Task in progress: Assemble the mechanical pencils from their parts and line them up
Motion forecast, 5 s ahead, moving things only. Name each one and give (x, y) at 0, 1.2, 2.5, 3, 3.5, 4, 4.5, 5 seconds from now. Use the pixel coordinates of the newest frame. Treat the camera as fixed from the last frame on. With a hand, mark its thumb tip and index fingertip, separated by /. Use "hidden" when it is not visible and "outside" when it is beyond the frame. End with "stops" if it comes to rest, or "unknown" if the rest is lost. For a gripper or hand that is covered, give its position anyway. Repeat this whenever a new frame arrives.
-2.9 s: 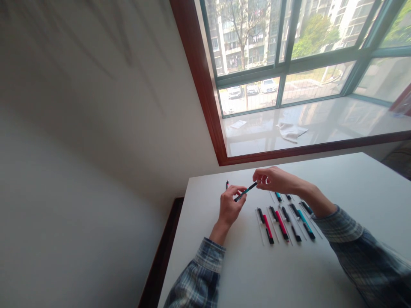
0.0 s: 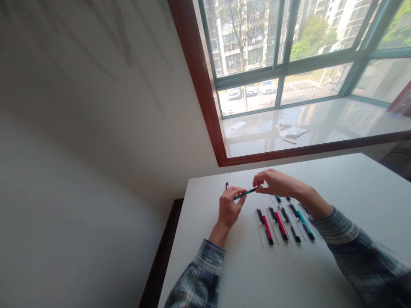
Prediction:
teal mechanical pencil: (247, 192) (241, 185) (234, 190) (234, 189) (235, 193) stops
left hand: (246, 195)/(249, 193) (236, 186)/(229, 184) (231, 183)/(225, 177) (230, 181)/(225, 177) (218, 182)/(217, 180) (221, 184)/(220, 181) (224, 187)/(223, 182) (225, 187)/(223, 182)
right hand: (257, 190)/(256, 190) (253, 189)/(251, 189) (244, 210)/(237, 201) (242, 206)/(235, 200) (240, 209)/(234, 206) (237, 208)/(232, 206) stops

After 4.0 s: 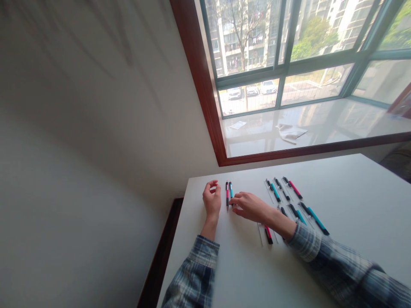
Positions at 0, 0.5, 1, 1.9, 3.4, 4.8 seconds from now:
black pencil grip section: (268, 182) (268, 182) (268, 182) (268, 182) (267, 180) (236, 192)
left hand: (219, 185)/(218, 182) (222, 188)/(221, 183) (222, 188)/(221, 184) (221, 190)/(220, 185) (224, 189)/(223, 186) (239, 194)/(237, 191)
right hand: (234, 208)/(229, 206) (234, 209)/(230, 208) (233, 209)/(229, 207) (261, 178)/(255, 176) (267, 187)/(259, 173) (263, 180)/(263, 182)

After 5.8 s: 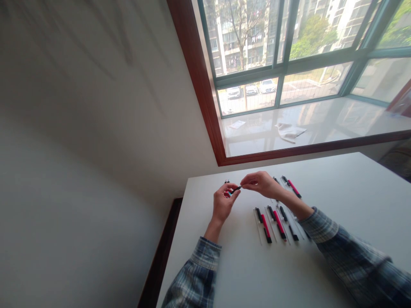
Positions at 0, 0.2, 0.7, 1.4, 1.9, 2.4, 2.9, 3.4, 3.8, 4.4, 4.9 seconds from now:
teal pencil barrel: (275, 198) (275, 198) (275, 198) (275, 198) (275, 198) (275, 198) (275, 198) (275, 198) (278, 193) (263, 185) (243, 193)
small metal pencil tip: (241, 187) (242, 188) (242, 188) (245, 181) (246, 181) (246, 182) (243, 189) (239, 196) stops
left hand: (240, 190)/(239, 189) (241, 190)/(239, 189) (241, 190)/(239, 189) (232, 184)/(235, 190) (234, 185)/(235, 189) (235, 185)/(235, 187) (240, 187)/(236, 183) (239, 189)/(236, 185) (242, 190)/(238, 184) (240, 188)/(236, 182) (240, 187)/(238, 180)
right hand: (242, 187)/(241, 187) (242, 186)/(244, 190) (243, 188)/(245, 189) (245, 182)/(247, 182) (245, 182)/(247, 184) (245, 182)/(248, 186) (238, 194)/(242, 199) (272, 189)/(261, 176) (280, 200)/(267, 177) (264, 196)/(252, 172) (249, 203)/(233, 177)

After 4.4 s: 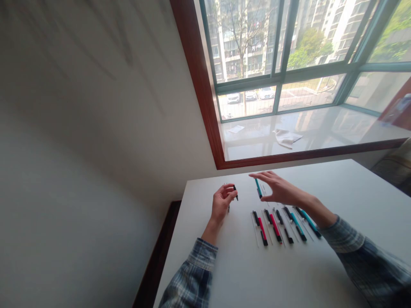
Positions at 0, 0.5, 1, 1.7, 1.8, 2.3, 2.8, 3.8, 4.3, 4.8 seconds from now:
teal pencil barrel: (259, 188) (241, 196) (240, 198) (240, 198) (239, 198) (241, 199) (243, 199) stops
black pencil grip section: (236, 192) (236, 191) (236, 191) (236, 192) (236, 192) (238, 192) (240, 193) stops
left hand: (238, 191)/(235, 186) (238, 190)/(236, 184) (238, 191)/(239, 186) (241, 196)/(239, 191) (242, 196)/(239, 192) (243, 196)/(241, 193) (246, 197)/(243, 193) stops
right hand: (261, 200)/(250, 176) (246, 206)/(232, 181) (244, 206)/(230, 183) (268, 188)/(266, 186) (270, 189)/(267, 188) (264, 187)/(263, 187) (256, 180)/(251, 180) (249, 191)/(248, 193) (265, 194)/(269, 194) (266, 195)/(266, 198)

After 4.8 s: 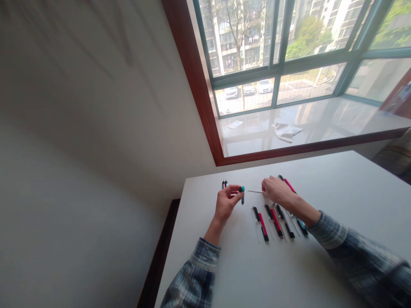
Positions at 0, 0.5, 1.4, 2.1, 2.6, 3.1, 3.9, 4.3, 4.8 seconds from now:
thin lead tube: (256, 192) (251, 179) (246, 178) (235, 180) (245, 187) (246, 184) stops
right hand: (265, 190)/(265, 193) (257, 182)/(254, 183) (246, 184)/(245, 184) (264, 176)/(261, 176) (264, 182)/(262, 182) unknown

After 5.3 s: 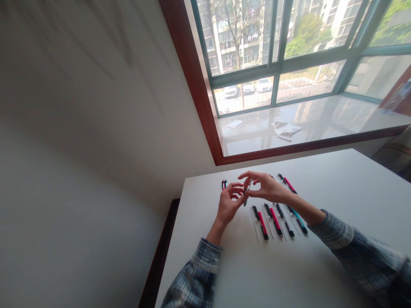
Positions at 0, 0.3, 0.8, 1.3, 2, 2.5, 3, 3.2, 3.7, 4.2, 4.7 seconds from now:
black pencil grip section: (246, 189) (251, 174) (258, 166) (257, 165) (252, 172) (251, 176) (248, 183) (248, 185) (249, 184) (250, 189) (252, 188)
thin lead tube: (249, 183) (249, 183) (237, 178) (245, 181) (247, 183) (248, 185) hidden hidden hidden hidden hidden
right hand: (245, 193)/(238, 180) (254, 173)/(252, 163) (257, 168)/(256, 152) (259, 167)/(256, 151) (254, 174)/(249, 159) (253, 178)/(246, 162) (250, 185)/(243, 171) (248, 186)/(245, 179) (254, 185)/(250, 179) (254, 185)/(258, 188) (257, 187)/(255, 184)

